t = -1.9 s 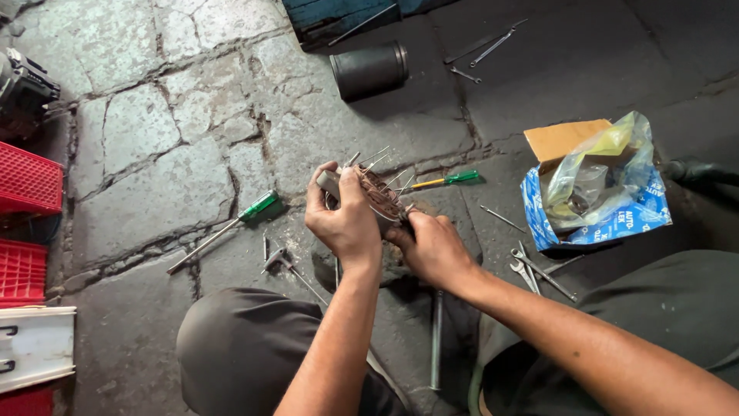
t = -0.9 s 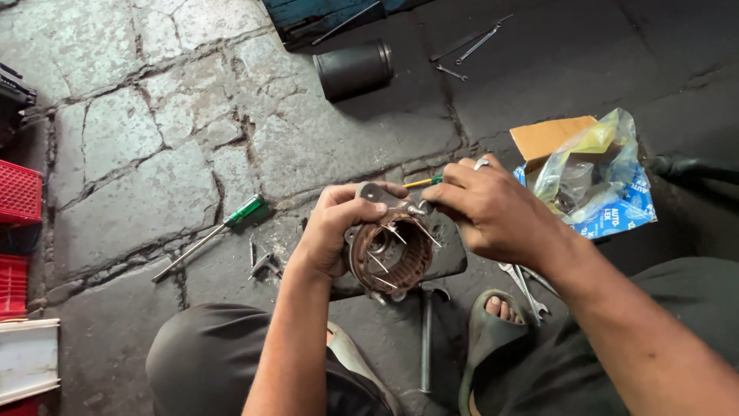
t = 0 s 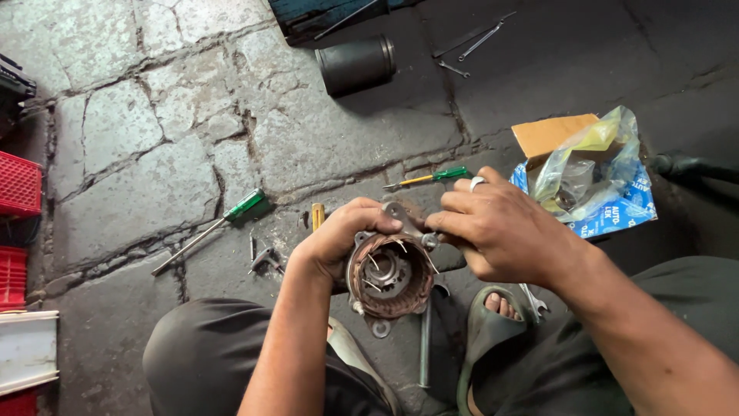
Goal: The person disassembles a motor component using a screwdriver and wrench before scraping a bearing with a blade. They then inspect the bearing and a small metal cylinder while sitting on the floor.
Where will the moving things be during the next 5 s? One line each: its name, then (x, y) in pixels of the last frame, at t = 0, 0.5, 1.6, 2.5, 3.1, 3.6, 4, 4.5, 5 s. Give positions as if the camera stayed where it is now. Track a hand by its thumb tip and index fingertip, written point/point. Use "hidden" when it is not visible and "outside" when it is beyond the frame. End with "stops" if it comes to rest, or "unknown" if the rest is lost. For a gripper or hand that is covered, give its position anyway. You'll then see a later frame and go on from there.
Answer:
round metal motor housing with copper windings: (389, 273) (388, 274) (388, 285) (388, 294) (400, 290) (389, 285) (385, 288) (377, 226) (375, 221)
small steel wrench: (440, 238) (439, 235) (431, 250) (432, 259) (444, 262) (426, 243) (434, 209) (413, 243) (407, 233)
left hand: (390, 222)/(395, 220) (387, 223)/(397, 225) (391, 235)/(394, 223) (395, 239)/(392, 238) (406, 238)/(410, 247) (383, 232)/(404, 237) (390, 242)/(409, 240) (340, 184)/(360, 183) (333, 186)/(348, 186)
right hand: (475, 244)/(433, 221) (473, 239)/(428, 219) (466, 247)/(425, 230) (442, 264)/(424, 235) (423, 283)/(457, 243) (427, 287)/(427, 224) (455, 218)/(440, 197) (441, 250)/(436, 252) (418, 237)/(414, 234)

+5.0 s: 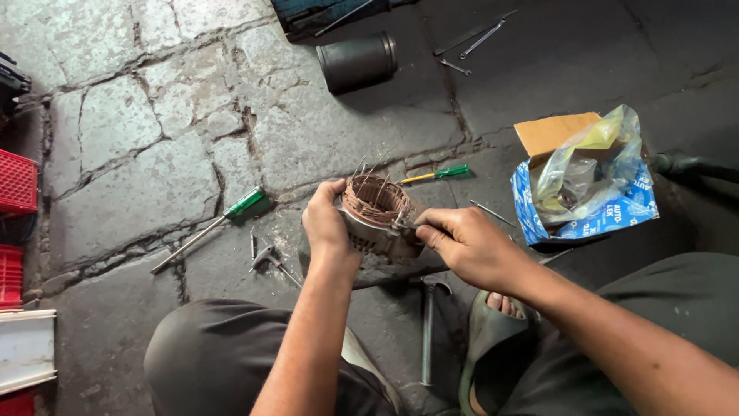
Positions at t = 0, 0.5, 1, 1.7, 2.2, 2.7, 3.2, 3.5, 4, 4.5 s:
round metal motor housing with copper windings: (376, 217) (379, 218) (387, 211) (382, 222) (346, 201) (350, 201) (358, 209) (361, 208) (391, 196) (396, 220)
small steel wrench: (409, 229) (414, 233) (417, 235) (422, 228) (425, 222) (474, 178) hidden hidden hidden hidden
left hand: (334, 182)/(349, 181) (343, 188)/(341, 175) (364, 182)/(351, 172) (377, 188)/(362, 179) (303, 174)/(307, 162) (300, 178)/(328, 156) (314, 176)/(339, 145) (312, 178)/(333, 146) (324, 179)/(361, 154) (323, 212)/(316, 205)
right hand: (420, 233)/(416, 230) (420, 239)/(422, 239) (418, 240)/(416, 247) (420, 244)/(421, 269) (433, 232)/(441, 227) (477, 185)/(478, 163) (502, 224)/(505, 214) (484, 183)/(490, 180) (442, 197)/(425, 218) (438, 216)/(430, 234)

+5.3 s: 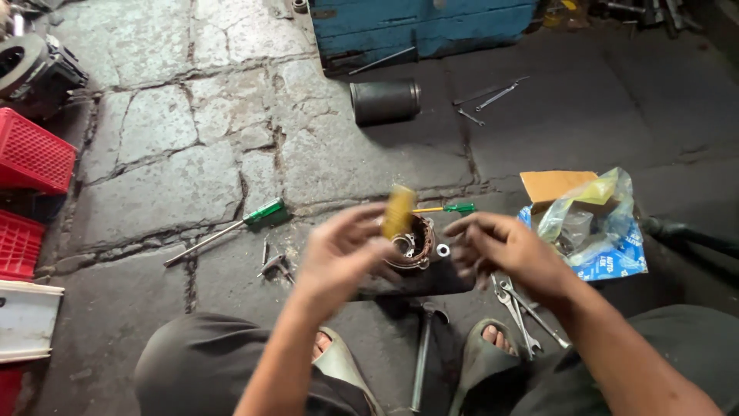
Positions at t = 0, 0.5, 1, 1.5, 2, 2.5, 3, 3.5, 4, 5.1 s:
yellow-handled screwdriver: (397, 220) (541, 218) (507, 251) (484, 272) stops
small round ball bearing: hidden hidden hidden hidden hidden (570, 200) (509, 223) outside (420, 356) hidden
left hand: (387, 248)/(386, 209) (350, 212)/(346, 200) (348, 241)/(337, 225) (339, 251)/(326, 231) (330, 237)/(316, 218) (354, 207)/(340, 186) (424, 273)/(415, 235) outside/(486, 382) (380, 357)/(398, 342) (378, 245)/(364, 234)
right hand: (466, 235)/(450, 237) (509, 195)/(511, 199) (481, 263)/(492, 256) (548, 239)/(559, 238) (548, 242)/(569, 243) (592, 181)/(577, 195) (559, 197)/(498, 231) outside (467, 323)/(445, 327) (404, 302)/(394, 298)

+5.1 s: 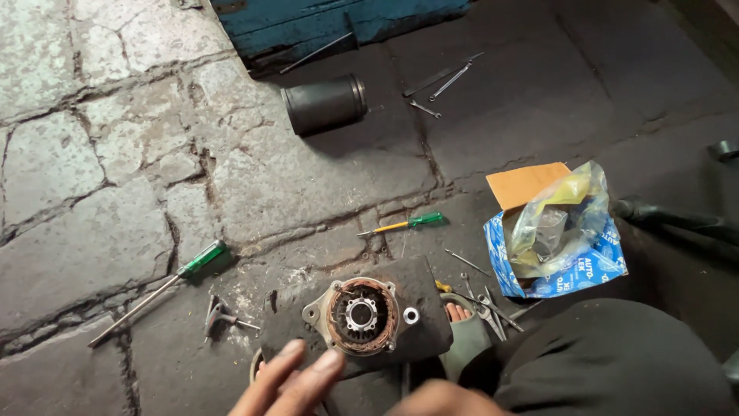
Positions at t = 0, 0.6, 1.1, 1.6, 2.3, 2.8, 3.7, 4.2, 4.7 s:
green-handled screwdriver with yellow-sleeved shaft: (401, 225) (401, 225) (401, 225) (401, 225) (401, 225) (430, 219) outside outside outside
left hand: (348, 323)/(329, 309) (368, 313)/(351, 300) (198, 369)/(173, 354) outside (235, 354)/(218, 337) (306, 339)/(293, 313) outside outside outside
right hand: (389, 414)/(375, 402) outside outside outside (437, 233)/(437, 212) (439, 237)/(442, 224) outside outside outside

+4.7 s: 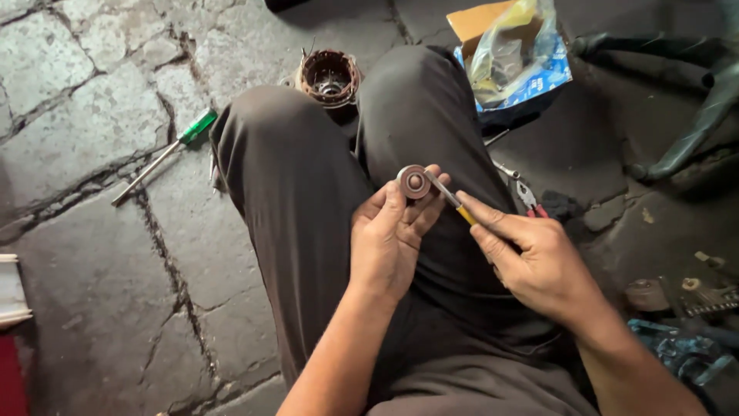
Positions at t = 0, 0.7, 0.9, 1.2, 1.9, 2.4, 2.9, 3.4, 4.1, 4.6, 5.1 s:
green-handled screwdriver with yellow-sleeved shaft: (473, 221) (536, 256) (516, 281) (486, 298) (496, 288) (487, 272) (510, 278) (555, 275) (573, 236) (506, 209) (514, 206)
small round ball bearing: (415, 181) (423, 198) (420, 198) (416, 199) (418, 202) (415, 192) (409, 188) (398, 199) (379, 200) (394, 194) (396, 190)
left hand: (393, 183)/(422, 175) (405, 191)/(433, 193) (404, 193)/(429, 195) (396, 193)/(426, 194) (403, 197)/(430, 198) (394, 185)/(426, 185) (387, 182)/(417, 184) (375, 198)/(396, 190) (354, 196)/(381, 189) (369, 195)/(392, 189) (369, 189)/(398, 178)
right hand: (476, 233)/(461, 193) (497, 244)/(464, 209) (481, 252)/(458, 212) (454, 263)/(443, 214) (466, 259)/(451, 223) (468, 253)/(459, 215) (476, 264)/(459, 231) (496, 277)/(485, 239) (569, 218)/(556, 225) (505, 210)/(511, 204) (492, 217)/(500, 218)

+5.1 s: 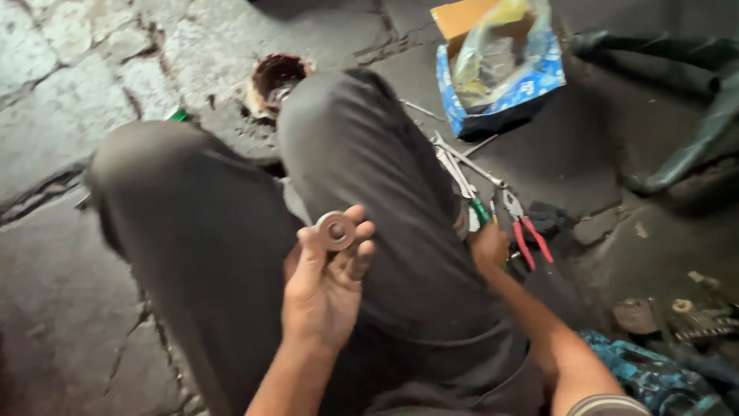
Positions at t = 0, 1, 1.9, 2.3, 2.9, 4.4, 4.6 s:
small round ball bearing: (336, 231) (317, 231) (334, 226) (334, 230) (337, 235) (341, 232) (343, 228)
flat rusty blade: hidden (429, 227) (370, 225) (369, 224) (364, 231) (373, 209) (375, 216)
left hand: (302, 232)/(339, 217) (298, 245)/(332, 223) (312, 235)/(345, 216) (314, 236)/(348, 219) (309, 235)/(343, 225) (322, 229)/(357, 222) (324, 225)/(359, 217)
right hand: (474, 234)/(483, 235) (443, 247)/(440, 242) (378, 237)/(373, 233) (375, 237)/(371, 231) (369, 243)/(367, 233) (381, 217)/(372, 221) (383, 226)/(375, 223)

